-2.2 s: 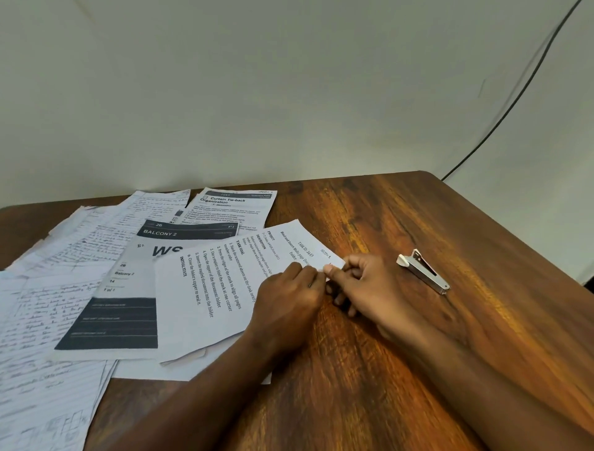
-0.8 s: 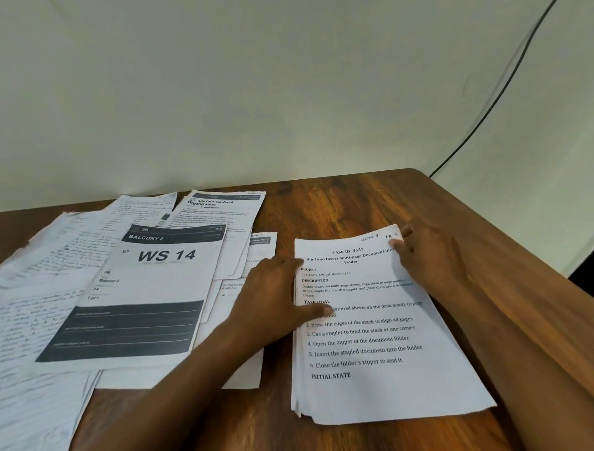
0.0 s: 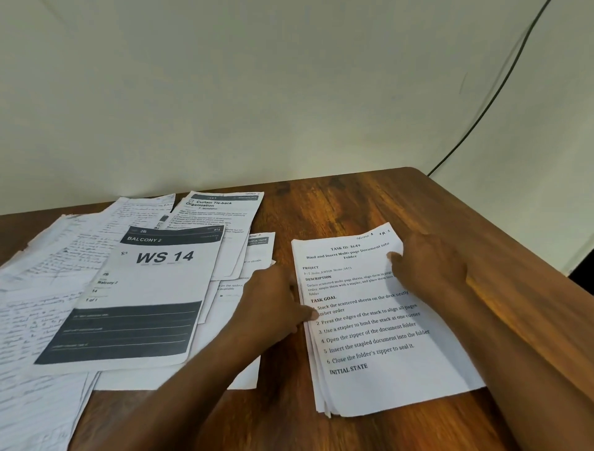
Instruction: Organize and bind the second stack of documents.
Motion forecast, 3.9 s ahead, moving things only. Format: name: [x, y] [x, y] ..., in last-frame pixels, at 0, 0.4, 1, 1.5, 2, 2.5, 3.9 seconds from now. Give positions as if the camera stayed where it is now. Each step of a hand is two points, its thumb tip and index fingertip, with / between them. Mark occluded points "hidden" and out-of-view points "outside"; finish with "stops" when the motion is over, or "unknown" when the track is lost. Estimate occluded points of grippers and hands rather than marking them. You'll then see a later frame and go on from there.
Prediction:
stapled task instruction document: [369, 316] [370, 319] [348, 301] stops
WS 14 cover sheet: [147, 291] [147, 291] [147, 291] [147, 291] [145, 296] [170, 291] [260, 231]
left hand: [318, 313]/[306, 296] [313, 302]/[310, 295] [301, 290]/[286, 296] [173, 303]/[123, 283] [131, 316]/[92, 317] [145, 309]/[112, 298] [192, 281]/[176, 271]
right hand: [391, 253]/[408, 250] [379, 263]/[400, 260] [375, 271]/[383, 263] [334, 277]/[329, 260] [249, 287]/[253, 275] [226, 278]/[240, 267] [299, 222]/[300, 221]

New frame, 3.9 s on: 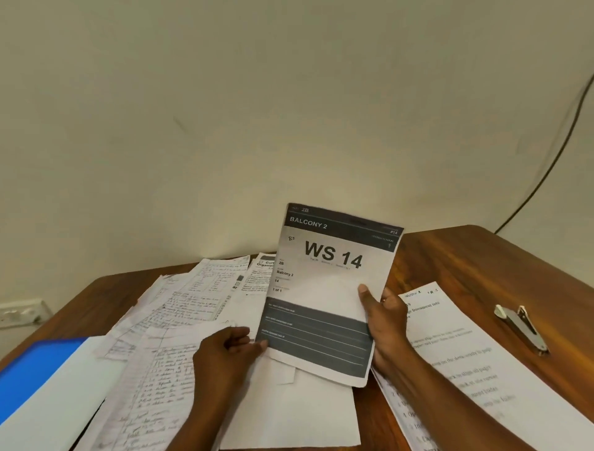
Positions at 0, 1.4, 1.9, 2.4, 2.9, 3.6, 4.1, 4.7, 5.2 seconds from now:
WS 14 cover sheet: [327, 293] [278, 344] [221, 354] [212, 359] [234, 370] [236, 378] [241, 382] [238, 374] [247, 374]
Curtain Tie-back sheet: [251, 298] [251, 298] [251, 298] [251, 306] [284, 321] [300, 357] [302, 358] [321, 286] [312, 314]
left hand: [267, 341]/[252, 330] [237, 336]/[240, 321] [185, 331]/[182, 324] [178, 337]/[173, 335] [201, 341]/[200, 333] [191, 327]/[189, 321] [196, 333]/[188, 316] [197, 333]/[190, 313] [201, 328]/[192, 309]
right hand: [364, 284]/[364, 283] [316, 305]/[310, 300] [287, 329]/[288, 313] [290, 353]/[300, 340] [300, 334]/[321, 300] [344, 373]/[342, 348] [307, 318]/[319, 306] [367, 259]/[367, 258] [348, 281]/[345, 273]

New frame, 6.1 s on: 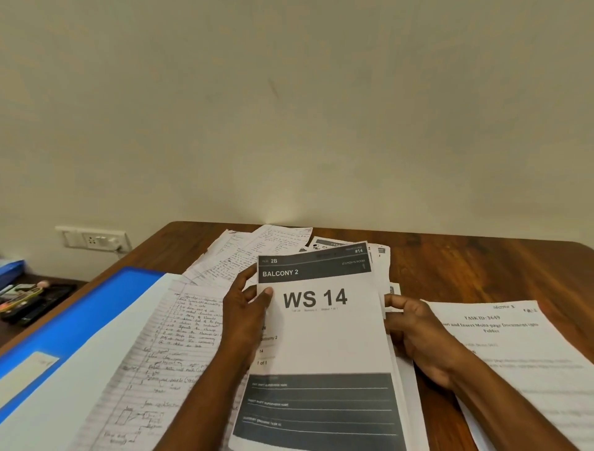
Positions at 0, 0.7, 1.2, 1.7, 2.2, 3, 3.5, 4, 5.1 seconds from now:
WS 14 cover sheet: [320, 349] [318, 355] [311, 355] [313, 352] [312, 338] [312, 351] [313, 359] stops
Charging Small Items sheet: [334, 244] [334, 244] [334, 244] [334, 244] [334, 244] [390, 289] [389, 295] [414, 316] [428, 325]
left hand: [271, 286]/[259, 267] [269, 286]/[270, 279] [269, 290]/[269, 282] [271, 291]/[267, 277] [268, 295]/[269, 281] [267, 291]/[265, 287] [269, 292]/[268, 280] stops
right hand: [371, 317]/[364, 303] [365, 323]/[354, 307] [366, 311]/[360, 304] [381, 307]/[382, 297] [375, 318]/[369, 307] [420, 308]/[420, 303] [423, 314]/[422, 306] [474, 360]/[456, 298] [457, 315]/[463, 307]

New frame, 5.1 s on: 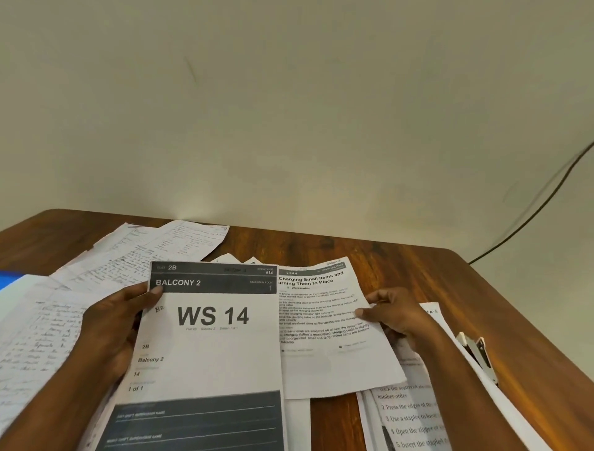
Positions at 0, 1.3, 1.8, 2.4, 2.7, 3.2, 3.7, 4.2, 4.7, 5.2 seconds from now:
WS 14 cover sheet: [206, 367] [204, 366] [207, 364] [218, 369] [234, 362] [233, 362] [225, 362] [221, 360] [226, 352] [229, 352]
Charging Small Items sheet: [329, 325] [340, 334] [338, 337] [342, 299] [322, 291] [284, 256] [267, 250] [277, 256] hidden hidden
Shoe Rack Organization sheet: [252, 261] [252, 261] [252, 261] [252, 261] [252, 261] [252, 261] [252, 261] [252, 261] [252, 261] [266, 281]
left hand: [166, 286]/[166, 283] [167, 286]/[163, 285] [163, 290]/[163, 288] [173, 286]/[174, 289] [182, 282]/[187, 279] [180, 286]/[187, 278] [175, 285]/[177, 284] [170, 286]/[167, 281] [167, 284]/[163, 277] [167, 280]/[177, 287]
right hand: [355, 315]/[360, 307] [359, 295]/[358, 297] [363, 309]/[357, 300] [365, 264]/[368, 258] [344, 262]/[341, 255] [315, 269]/[309, 264] [282, 296]/[267, 299] [282, 281]/[272, 291] [268, 310]/[268, 303] [283, 294]/[272, 298]

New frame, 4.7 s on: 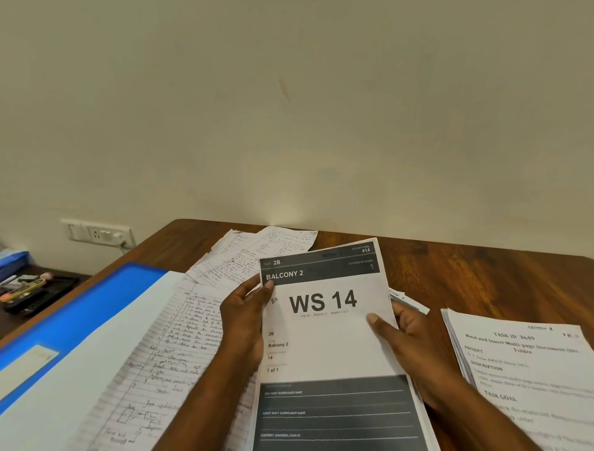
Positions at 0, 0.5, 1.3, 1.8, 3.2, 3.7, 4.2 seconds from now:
WS 14 cover sheet: [329, 352] [333, 352] [311, 354] [315, 359] [315, 354] [309, 352] [307, 357]
Shoe Rack Organization sheet: [408, 302] [399, 308] [386, 317] [384, 319] [410, 312] [413, 302] [436, 327]
left hand: [275, 284]/[271, 278] [275, 280]/[283, 287] [260, 280]/[269, 288] [268, 285]/[271, 290] [263, 283]/[268, 285] stops
right hand: [369, 315]/[368, 308] [384, 300]/[372, 303] [389, 329]/[396, 304] [390, 332]/[398, 310] [451, 290]/[459, 279] [470, 265]/[469, 249] [491, 268]/[488, 253]

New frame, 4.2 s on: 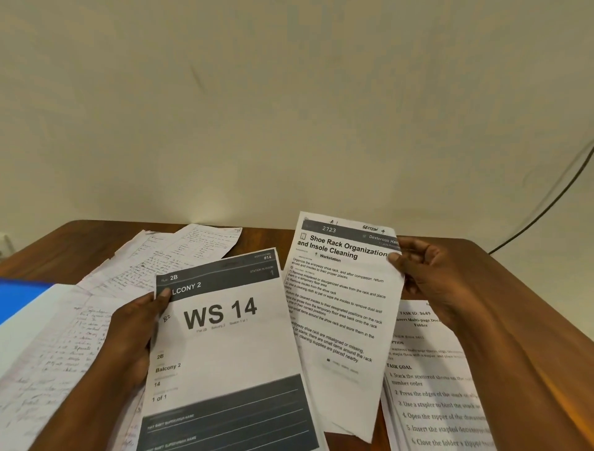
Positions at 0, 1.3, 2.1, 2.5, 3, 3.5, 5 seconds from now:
WS 14 cover sheet: [226, 363] [221, 360] [223, 360] [221, 362] [220, 363] [217, 363] [254, 375]
Shoe Rack Organization sheet: [339, 316] [349, 397] [349, 397] [349, 397] [349, 397] [349, 411] [292, 251]
Organize Napkins sheet: [322, 379] [322, 379] [311, 289] [322, 283] [334, 303] [349, 367] [349, 367]
left hand: [172, 287]/[180, 288] [166, 290]/[174, 290] [168, 291]/[177, 291] [169, 291]/[177, 289] [171, 289]/[179, 288] [166, 289]/[175, 286] [210, 281]/[217, 275]
right hand: [389, 257]/[386, 243] [301, 327]/[310, 298] [332, 305]/[337, 295] [360, 278]/[364, 255] [376, 302]/[374, 293] [381, 367]/[387, 344] [350, 255]/[351, 245]

